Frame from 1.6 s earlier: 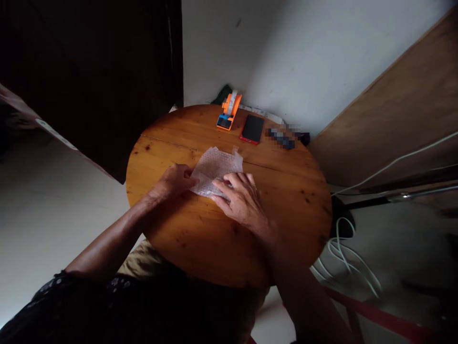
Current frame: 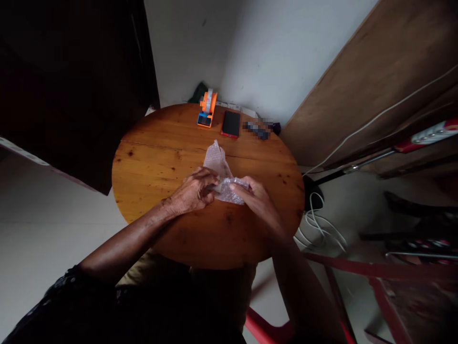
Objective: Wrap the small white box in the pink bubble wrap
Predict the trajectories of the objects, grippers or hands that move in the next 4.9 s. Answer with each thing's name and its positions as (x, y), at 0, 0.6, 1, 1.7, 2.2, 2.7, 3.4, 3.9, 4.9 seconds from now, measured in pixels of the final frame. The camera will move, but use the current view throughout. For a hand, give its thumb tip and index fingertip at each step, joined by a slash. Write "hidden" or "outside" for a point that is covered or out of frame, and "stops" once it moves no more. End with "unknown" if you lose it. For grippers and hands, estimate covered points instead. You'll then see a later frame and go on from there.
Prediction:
pink bubble wrap sheet: (223, 176) (218, 171) (221, 172) (218, 169) (214, 168) (215, 169) (217, 172) (217, 170) (217, 161)
left hand: (209, 192)/(219, 185) (210, 192)/(218, 186) (210, 191)/(219, 186) (213, 193)/(222, 188) (212, 185)/(215, 175) (214, 185)/(215, 184) (214, 186)/(214, 187) (215, 188)/(220, 184) (213, 182)/(219, 174)
right hand: (231, 185)/(235, 189) (228, 185)/(228, 183) (230, 184)/(233, 191) (223, 175)/(227, 163) (219, 185)/(221, 159) (223, 189)/(223, 159) (225, 161)/(217, 165) (224, 158)/(222, 149) (220, 149)/(223, 152)

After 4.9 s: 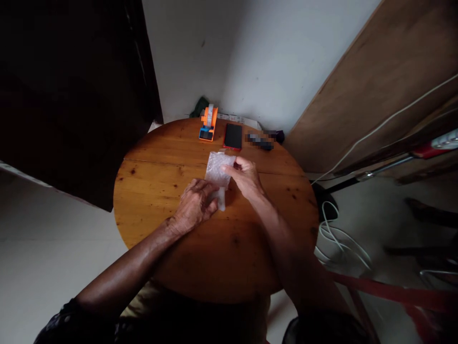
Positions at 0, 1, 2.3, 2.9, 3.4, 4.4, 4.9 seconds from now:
pink bubble wrap sheet: (219, 178) (214, 203) (215, 202) (214, 201) (214, 201) (214, 199) (212, 197)
small white box with red logo: hidden hidden (214, 206) (214, 204) (215, 202) (215, 198) (213, 196)
left hand: (215, 201)/(221, 192) (206, 210)/(215, 191) (217, 200)/(216, 191) (217, 195)/(215, 183) (216, 194)/(214, 183) (209, 186)/(212, 184) unknown
right hand: (222, 167)/(224, 168) (222, 209)/(211, 206) (217, 199)/(215, 193) (216, 190)/(214, 191) (219, 189)/(212, 191) (241, 188)/(235, 193) unknown

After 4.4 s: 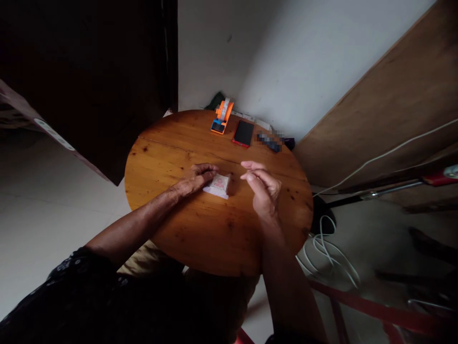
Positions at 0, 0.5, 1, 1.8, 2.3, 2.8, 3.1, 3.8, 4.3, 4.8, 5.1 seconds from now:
pink bubble wrap sheet: (218, 185) (216, 183) (216, 183) (217, 185) (218, 187) (222, 185) (225, 185) (215, 193) (229, 178) (223, 179) (222, 178)

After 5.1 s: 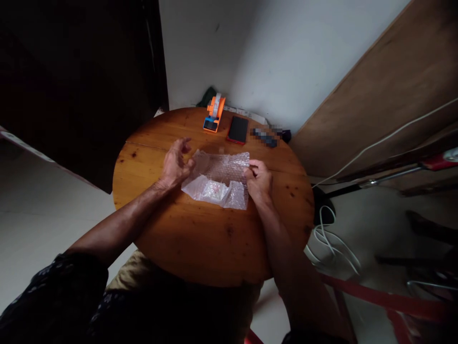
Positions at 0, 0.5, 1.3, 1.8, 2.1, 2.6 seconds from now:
pink bubble wrap sheet: (218, 180) (212, 192) stops
small white box with red logo: (214, 192) (214, 192) (216, 190) (275, 177) stops
left hand: (195, 160)/(193, 144) (199, 207)/(201, 207) (211, 210)/(222, 170) (214, 217)/(226, 186) (212, 217)/(226, 186) (209, 218)/(225, 187)
right hand: (245, 169)/(245, 163) (244, 170)/(245, 163) (215, 200)/(210, 181) (271, 179)/(273, 168) (269, 173)/(274, 163) (266, 179)/(270, 166)

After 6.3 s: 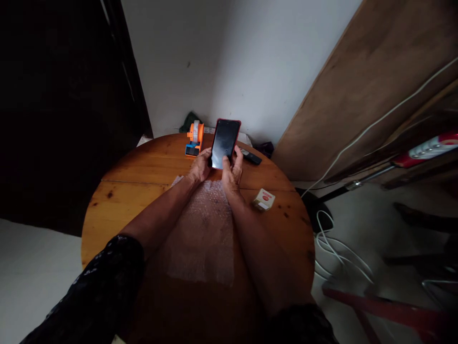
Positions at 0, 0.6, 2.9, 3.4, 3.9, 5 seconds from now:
pink bubble wrap sheet: (202, 228) (202, 228) (202, 228) (202, 228) (202, 228) (193, 216)
smartphone in red case: (225, 144) (226, 144) (223, 156) (220, 157) (221, 157) (217, 158)
right hand: (225, 157)/(234, 144) (225, 155)/(235, 143) (228, 162)/(231, 163) (225, 160)/(220, 159) (206, 200)/(204, 190) (255, 203)/(258, 188)

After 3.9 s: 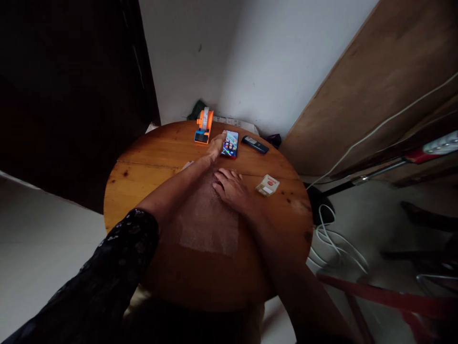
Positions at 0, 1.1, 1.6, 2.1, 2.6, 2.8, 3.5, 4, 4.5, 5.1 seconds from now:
pink bubble wrap sheet: (208, 210) (202, 197) (193, 204) (198, 199) (200, 204) stops
small white box with red logo: (268, 185) (266, 187) (188, 173) (196, 181) (219, 210) (219, 211) (220, 208) (213, 204) (208, 203) (205, 204)
left hand: (225, 126)/(227, 130) (202, 227)/(209, 191) (199, 222)/(205, 198) (202, 228)/(213, 193) (201, 222)/(208, 189) (191, 221)/(201, 190) (196, 222)/(202, 192) (200, 236)/(216, 192) (198, 232)/(208, 185) (194, 232)/(206, 186)
right hand: (214, 184)/(212, 175) (261, 189)/(264, 175) (189, 172)/(195, 164) (197, 179)/(201, 176) (221, 213)/(222, 204) (220, 214)/(221, 205) (224, 211)/(224, 204) (217, 207)/(217, 199) (210, 210)/(208, 196) (211, 210)/(204, 194)

